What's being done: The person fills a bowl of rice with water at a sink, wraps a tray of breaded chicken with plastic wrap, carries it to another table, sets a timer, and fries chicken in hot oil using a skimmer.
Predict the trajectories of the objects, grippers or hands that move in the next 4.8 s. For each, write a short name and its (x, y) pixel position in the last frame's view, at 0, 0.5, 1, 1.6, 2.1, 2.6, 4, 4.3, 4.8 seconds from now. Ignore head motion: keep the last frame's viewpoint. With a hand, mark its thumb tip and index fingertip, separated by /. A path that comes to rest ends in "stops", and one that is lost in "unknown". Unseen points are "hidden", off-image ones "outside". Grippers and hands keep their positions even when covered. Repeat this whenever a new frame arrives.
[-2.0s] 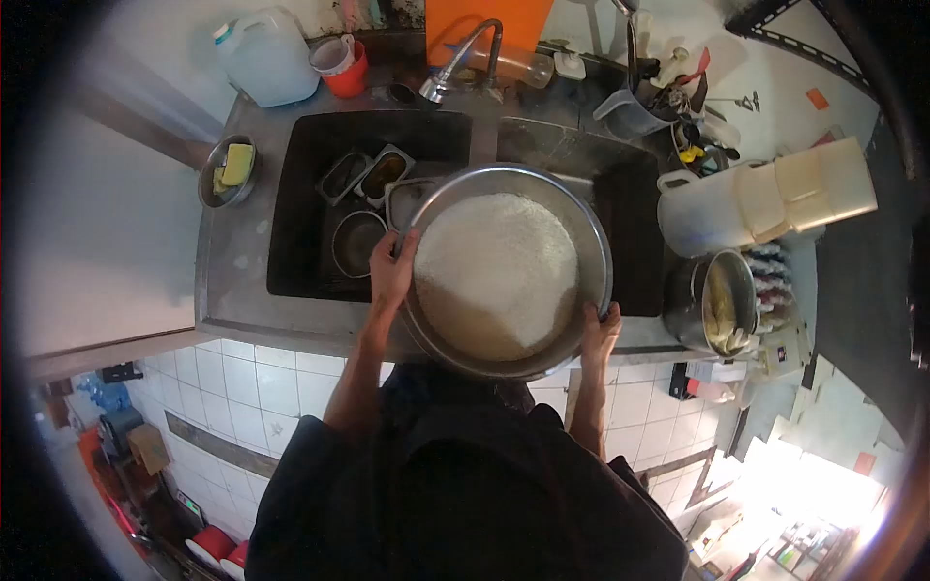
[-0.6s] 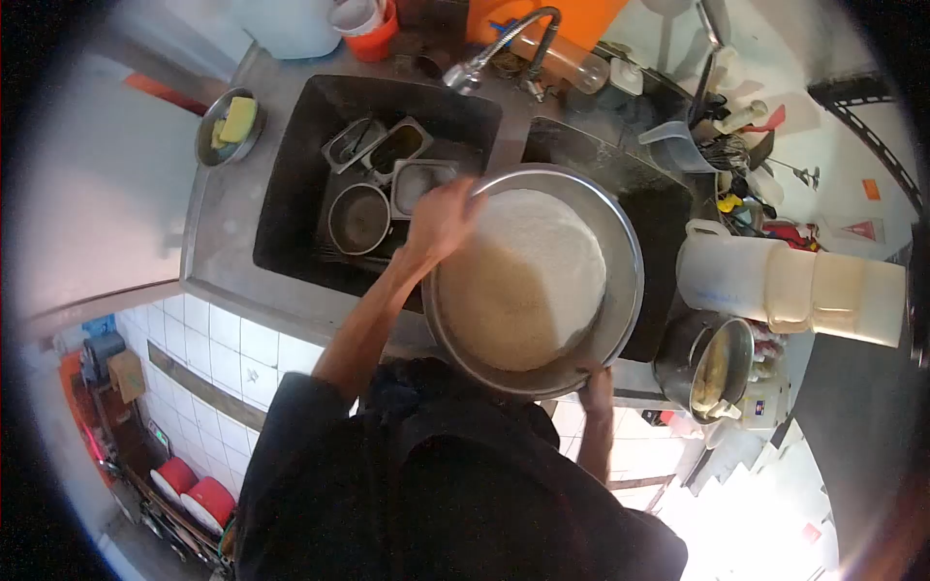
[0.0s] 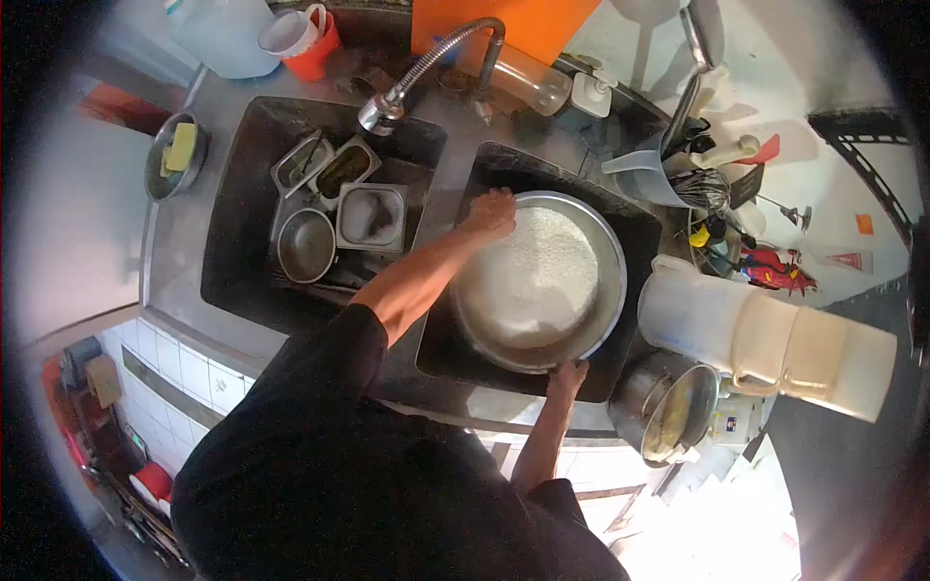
large steel bowl of rice: (539, 282) (507, 283) (502, 287) (502, 287) (502, 287) (502, 287) (508, 279) (513, 259) (513, 268)
flexible chrome faucet with spray head: (381, 113) (381, 113) (381, 113) (384, 113) (445, 157) (530, 171) (510, 173) (518, 169) (497, 173)
left hand: (505, 216)/(504, 200) (492, 241)/(483, 233) (317, 179)/(305, 170) (406, 114)/(397, 94) (459, 153)/(440, 139) (544, 166)/(526, 159) (516, 191)/(512, 172) (525, 188)/(523, 163) (512, 205)/(496, 178)
right hand: (564, 349)/(575, 349) (546, 331)/(552, 325) (481, 118)/(497, 96) (493, 139)/(487, 106) (537, 195)/(540, 183) (554, 358)/(557, 347) (524, 334)/(530, 332) (516, 328)/(521, 326) (507, 390)/(523, 372)

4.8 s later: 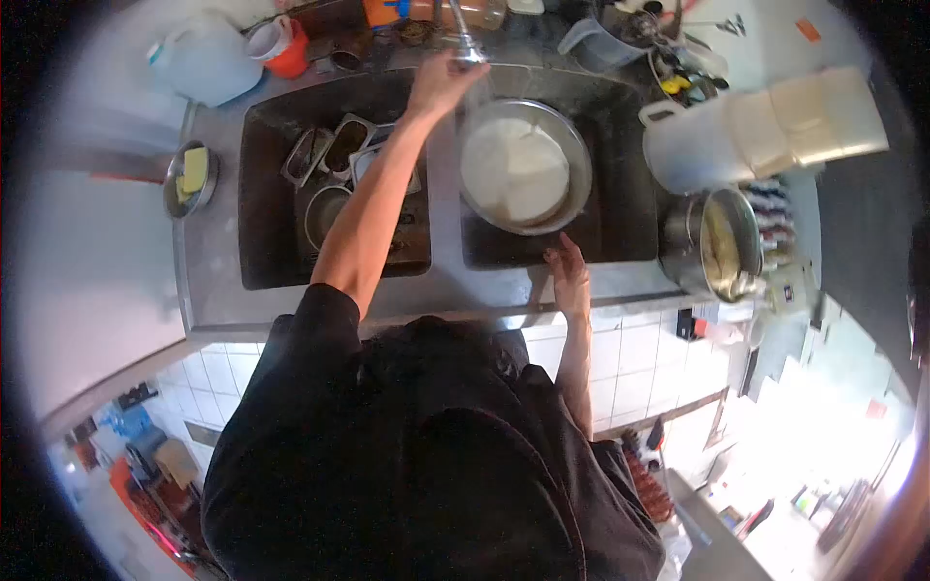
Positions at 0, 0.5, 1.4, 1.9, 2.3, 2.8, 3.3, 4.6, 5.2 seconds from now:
flexible chrome faucet with spray head: (469, 55) (496, 50) (479, 49) (475, 58) (478, 51) (479, 53) (476, 62) hidden hidden
left hand: (489, 70)/(471, 63) (514, 70)/(494, 47) (503, 60)/(479, 46) (493, 55)/(482, 44) (499, 54)/(482, 46) (500, 53)/(481, 49) (466, 76)/(449, 62) (453, 509)/(456, 504) (436, 575)/(439, 570)
right hand: (556, 254)/(564, 236) (516, 418)/(533, 409) (451, 448)/(467, 441) (445, 438)/(462, 431) (448, 435)/(464, 429) (447, 433)/(464, 427) (439, 438)/(455, 430) (338, 517)/(341, 515) (356, 576)/(357, 573)

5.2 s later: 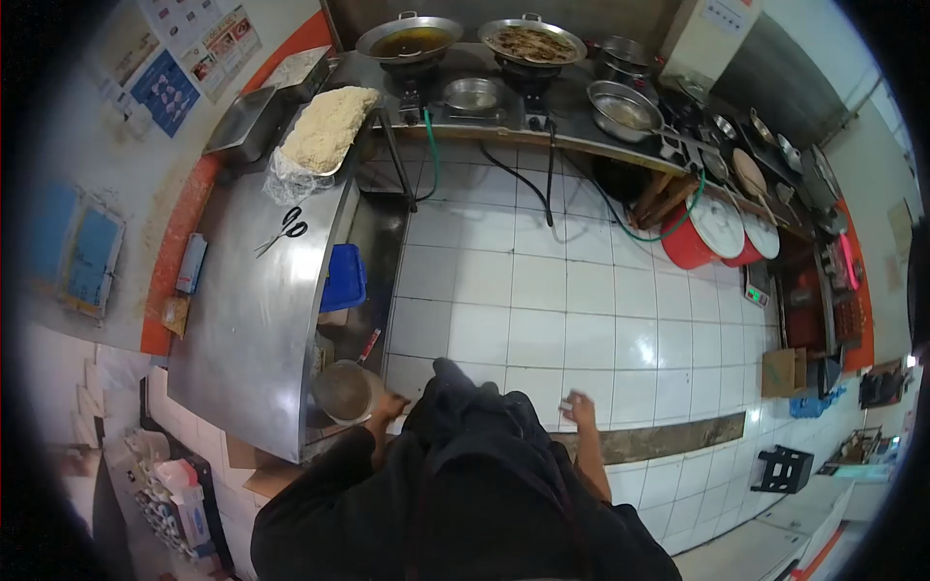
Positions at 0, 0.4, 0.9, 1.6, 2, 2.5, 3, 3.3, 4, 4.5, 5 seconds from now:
left hand: (407, 401)/(404, 403) (403, 356)/(401, 363) (397, 134)/(394, 143) (324, 112)/(325, 118) (306, 102)/(308, 110) (316, 94)/(318, 103) (325, 81)/(327, 89) (332, 74)/(333, 82) (334, 73)/(335, 80) (335, 73)/(336, 81) (344, 67)/(346, 73)
right hand: (569, 397)/(569, 391) (544, 192)/(542, 189) (415, 85)/(416, 89) (339, 98)/(340, 97) (377, 42)/(379, 45) (397, 18)/(399, 20) (423, 51)/(426, 56) (425, 50)/(428, 56) (457, 94)/(483, 104) (459, 95)/(468, 104) (465, 95)/(473, 101)

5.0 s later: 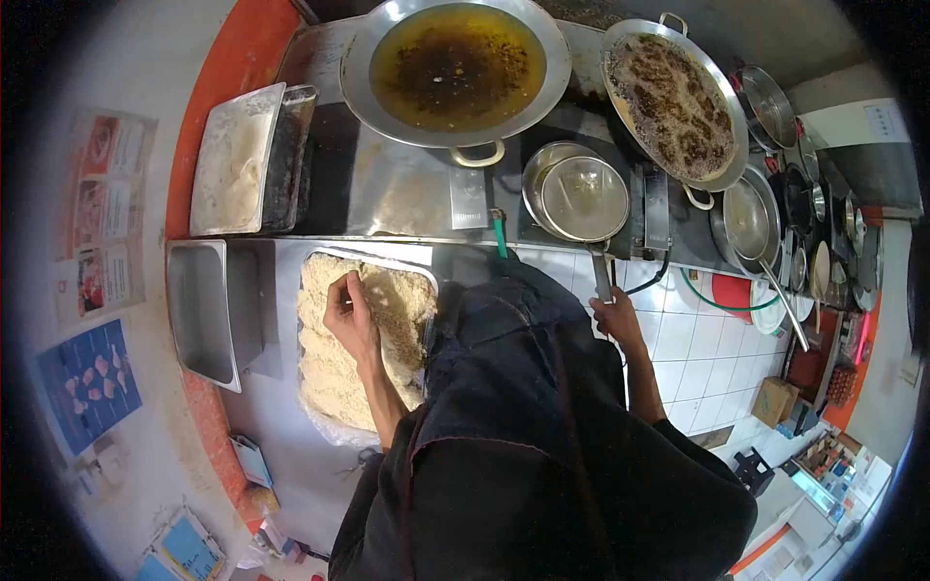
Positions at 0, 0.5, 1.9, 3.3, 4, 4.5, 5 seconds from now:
long-handled mesh skimmer: (584, 198) (605, 162) (664, 114) (702, 117) (730, 128) (754, 122) (684, 131)
left hand: (352, 275)/(359, 277) (370, 257)/(376, 261) (385, 247)/(388, 254) (387, 252)/(388, 254) (387, 253)/(390, 255) (380, 257)/(384, 261) (379, 260)/(384, 265)
right hand: (592, 299)/(598, 293) (615, 315)/(611, 296) (691, 173)/(692, 179) (691, 185)/(691, 186) (718, 203)/(716, 201) (742, 210)/(753, 198) (712, 193)/(716, 199)

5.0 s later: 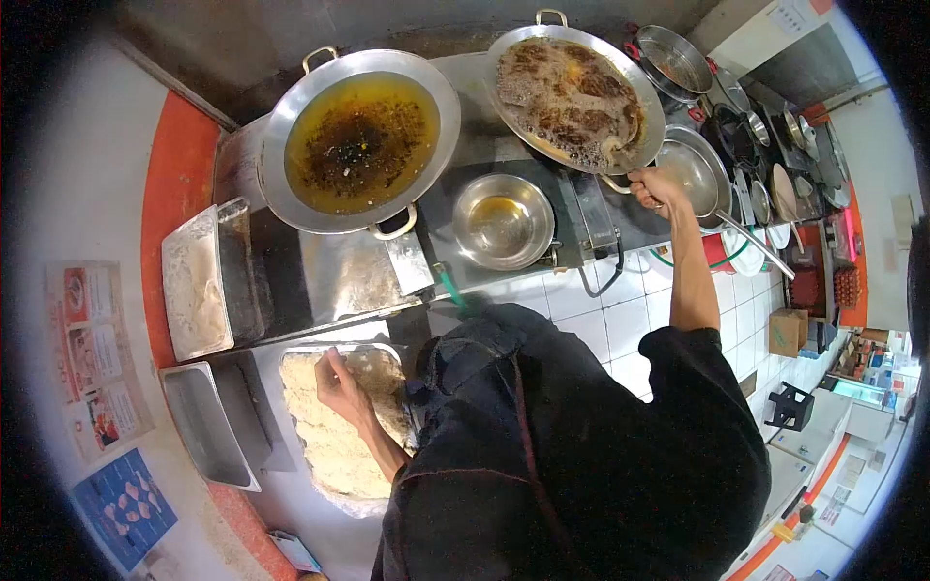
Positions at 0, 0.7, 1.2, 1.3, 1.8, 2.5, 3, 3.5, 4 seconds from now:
long-handled mesh skimmer: (589, 123) (569, 105) (614, 108) (620, 110) (638, 115) (625, 77) (652, 123) (590, 177) (496, 243)
left hand: (332, 351)/(340, 353) (330, 353)/(338, 353) (331, 350)/(337, 349) (329, 347)/(336, 347) (334, 339)/(340, 339) (329, 352)/(336, 352) (328, 364)/(334, 363) (334, 383)/(339, 381) (334, 398)/(338, 394)
right hand: (632, 175)/(637, 180) (608, 166)/(615, 171) (617, 173)/(617, 171) (626, 178)/(625, 175) (654, 200)/(655, 180) (663, 214)/(667, 180) (651, 241)/(656, 218) (626, 347)/(623, 318) (560, 359)/(556, 333)

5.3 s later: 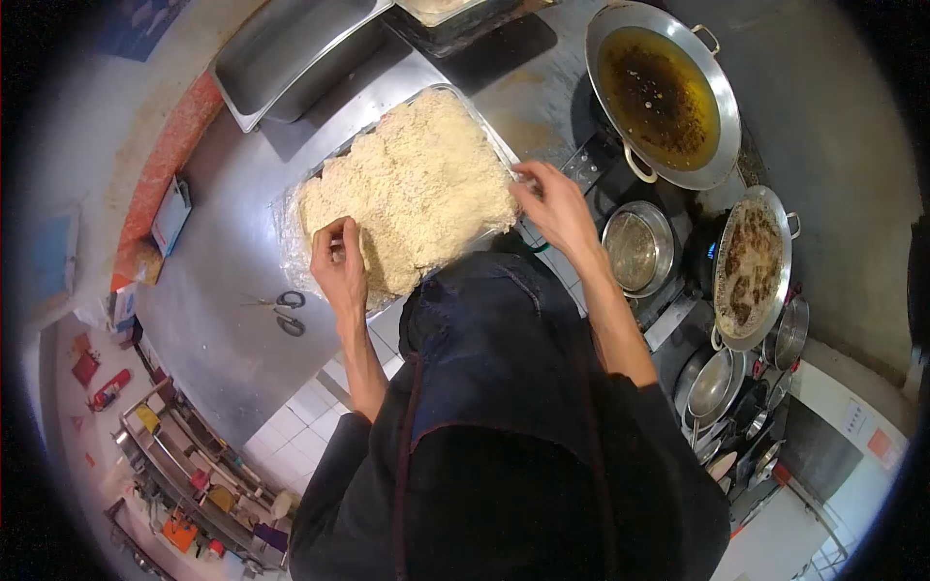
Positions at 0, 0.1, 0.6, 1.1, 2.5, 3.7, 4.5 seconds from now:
breaded chicken cutlet: hidden hidden hidden (383, 162) (407, 117) (676, 112) (676, 112)
breaded chicken cutlet: hidden hidden hidden hidden (327, 197) (324, 196) (322, 220)
left hand: (350, 224)/(348, 224) (348, 230)/(344, 227) (329, 212)/(306, 195) (345, 178)/(325, 165) (331, 179)/(320, 151) (328, 209)/(326, 182) (330, 236)/(313, 208)
right hand: (519, 190)/(524, 170) (487, 182)/(497, 156) (384, 159)/(384, 134) (370, 162)/(367, 140) (456, 103)/(464, 96) (570, 95)/(570, 79) (348, 231)/(340, 207)

